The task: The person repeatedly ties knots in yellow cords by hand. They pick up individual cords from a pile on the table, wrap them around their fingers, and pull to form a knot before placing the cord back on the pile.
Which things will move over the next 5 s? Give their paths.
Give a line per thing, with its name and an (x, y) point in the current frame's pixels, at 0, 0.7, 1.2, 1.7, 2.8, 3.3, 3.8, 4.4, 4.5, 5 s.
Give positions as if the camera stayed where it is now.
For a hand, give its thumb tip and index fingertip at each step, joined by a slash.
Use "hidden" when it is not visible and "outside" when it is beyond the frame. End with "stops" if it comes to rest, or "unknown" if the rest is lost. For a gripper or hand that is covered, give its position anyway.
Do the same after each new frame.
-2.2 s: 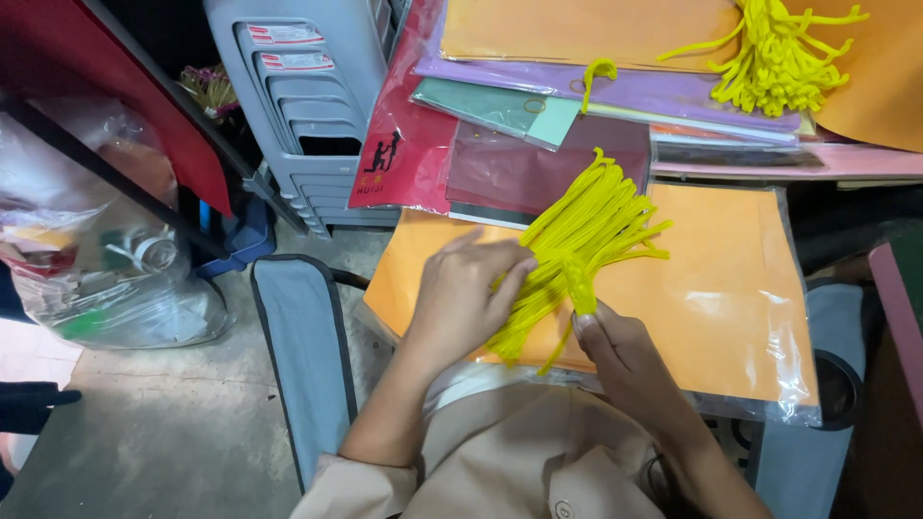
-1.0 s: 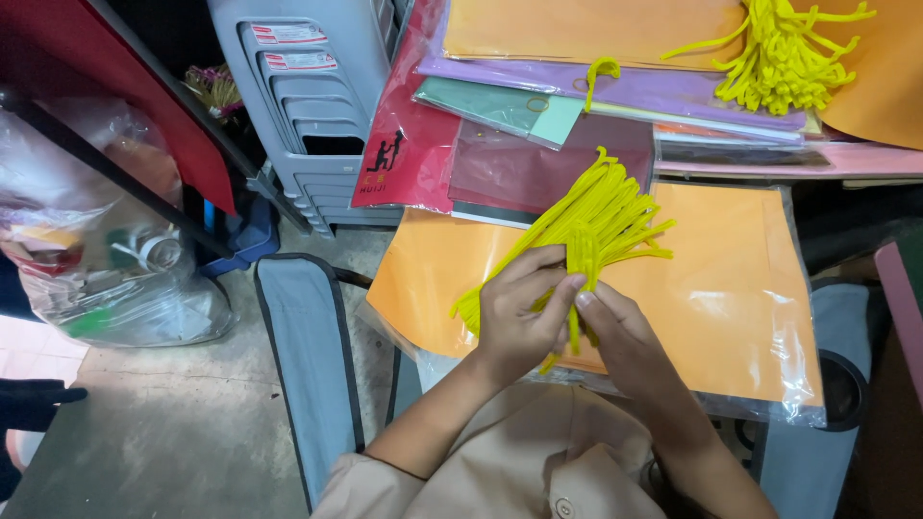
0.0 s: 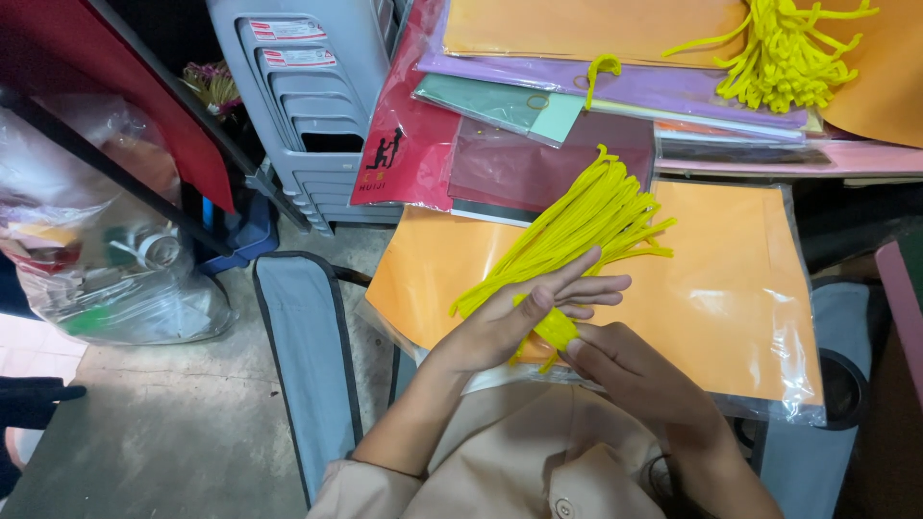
yellow pipe-cleaner petal: (552, 326) (556, 330) (543, 303) (531, 299) (537, 292) (537, 297) (558, 293) (548, 334) (553, 331) (549, 315)
left hand: (541, 293)/(599, 251) (559, 305)/(595, 254) (589, 320)/(624, 284) (553, 292)/(583, 228) (522, 269)/(545, 263) (513, 275)/(530, 273) (542, 291)/(552, 303) (567, 339)/(570, 348) (572, 336)/(577, 344) (575, 312)/(560, 339)
right hand: (566, 341)/(587, 375) (573, 346)/(596, 376) (570, 325)/(564, 357) (562, 313)/(580, 322) (568, 311)/(580, 317) (570, 305)/(589, 322) (589, 313)/(609, 324) (602, 332)/(602, 341) (607, 332)/(607, 343) (658, 316)/(667, 274)

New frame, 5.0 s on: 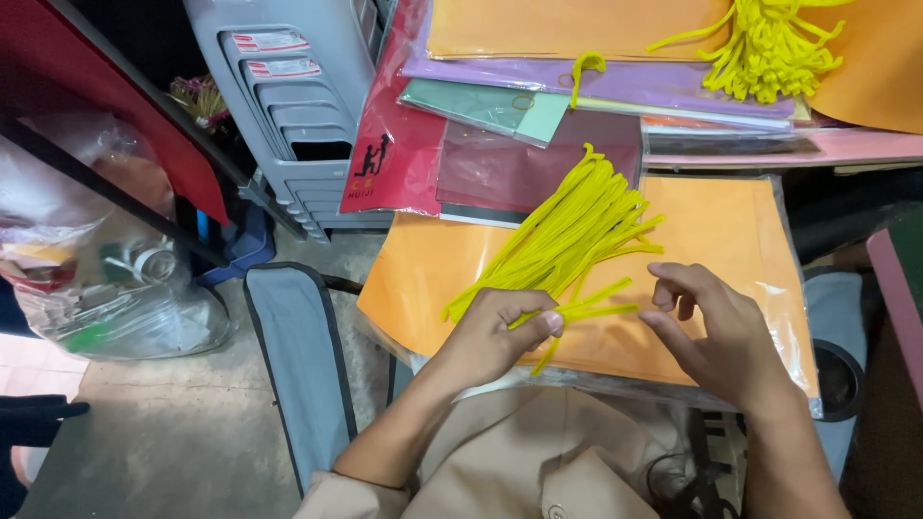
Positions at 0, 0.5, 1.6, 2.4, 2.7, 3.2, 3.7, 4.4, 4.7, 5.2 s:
yellow pipe-cleaner petal: (537, 317) (536, 335) (550, 325) (567, 358) (552, 327) (570, 308) (548, 350) (556, 360) (554, 350) (577, 321)
left hand: (562, 314)/(549, 341) (569, 335)/(534, 363) (572, 327)/(582, 334) (563, 356)/(563, 365) (582, 323)/(590, 340) (560, 311)/(565, 319) (572, 352)/(570, 373) (584, 355)/(567, 374) (579, 344)/(582, 365) (562, 328)/(559, 344)
right hand: (648, 314)/(655, 272) (618, 314)/(616, 298) (599, 353)/(595, 358) (615, 337)/(619, 347) (607, 328)/(600, 331) (596, 319)/(597, 333) (597, 360)/(607, 364) (609, 353)/(621, 335) (608, 347)/(612, 327) (600, 322)/(603, 332)

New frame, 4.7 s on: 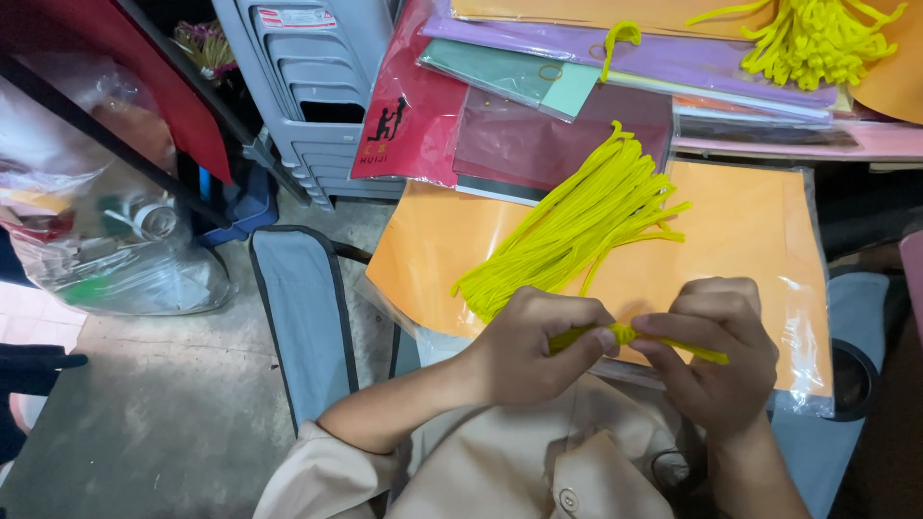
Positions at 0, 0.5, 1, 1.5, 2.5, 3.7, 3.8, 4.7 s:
yellow pipe-cleaner petal: (580, 337) (602, 309) (593, 335) (578, 331) (557, 326) (590, 296) (584, 291) (591, 308)
left hand: (609, 333)/(608, 355) (588, 315)/(583, 331) (594, 332)/(599, 360) (612, 335)/(610, 358) (587, 328)/(589, 352) (566, 304)/(568, 308) (590, 291)/(577, 291) (607, 304)/(633, 296)
right hand: (636, 337)/(641, 317) (625, 311)/(626, 321) (616, 340)/(615, 315) (624, 336)/(626, 326) (593, 343)/(605, 330) (606, 294)/(606, 308) (618, 291)/(614, 302) (589, 334)/(572, 318)

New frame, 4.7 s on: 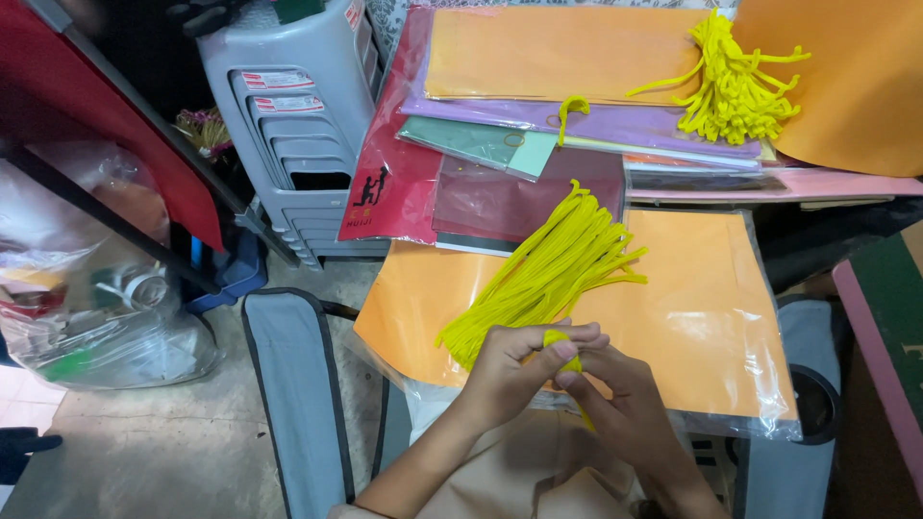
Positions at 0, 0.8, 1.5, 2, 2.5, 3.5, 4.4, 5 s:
yellow pipe-cleaner petal: (561, 350) (535, 362) (566, 320) (570, 353) (564, 360) (568, 348) (576, 350) (583, 361)
left hand: (573, 346)/(597, 337) (542, 334)/(580, 321) (572, 337)/(582, 355) (572, 361)/(561, 389) (575, 362)/(567, 392) (567, 350)/(569, 362) (540, 363)/(541, 380) (549, 378)/(568, 395)
right hand: (562, 375)/(546, 361) (535, 395)/(525, 401) (551, 374)/(537, 373) (588, 366)/(577, 332) (590, 351)/(583, 354) (581, 338)/(574, 340) (616, 331)/(603, 345) (622, 329)/(609, 344)

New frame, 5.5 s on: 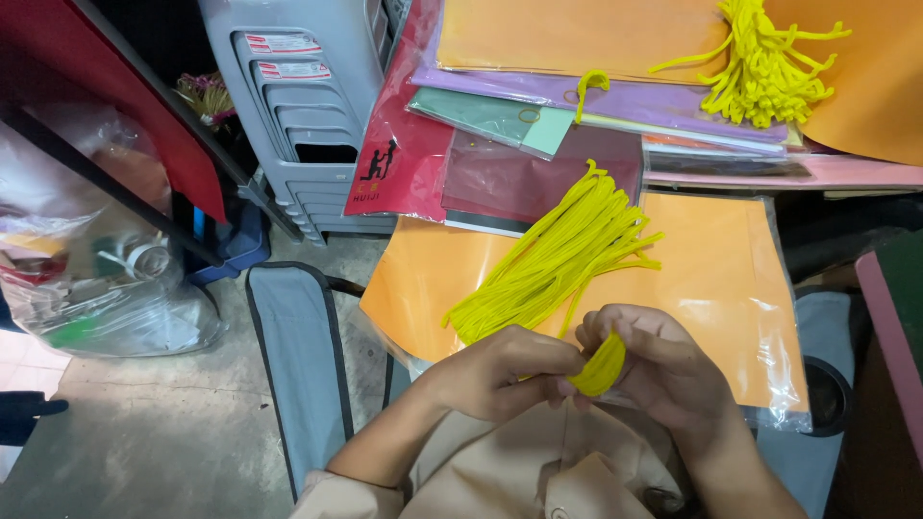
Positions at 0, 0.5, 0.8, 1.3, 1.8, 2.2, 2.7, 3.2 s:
yellow pipe-cleaner petal: (601, 366) (601, 348) (614, 350) (612, 344) (613, 342) (614, 345) (600, 318) (585, 310)
left hand: (571, 381)/(600, 382) (593, 373)/(581, 374) (610, 374)/(615, 388) (608, 368)/(618, 384) (605, 369)/(616, 382) (606, 371)/(614, 390) (592, 351)/(591, 349) (566, 329)/(562, 334)
right hand: (620, 323)/(606, 346) (579, 341)/(595, 307) (602, 331)/(601, 302) (590, 324)/(588, 301) (599, 317)/(589, 305) (593, 330)/(582, 324) (624, 317)/(604, 289) (586, 333)/(582, 323)

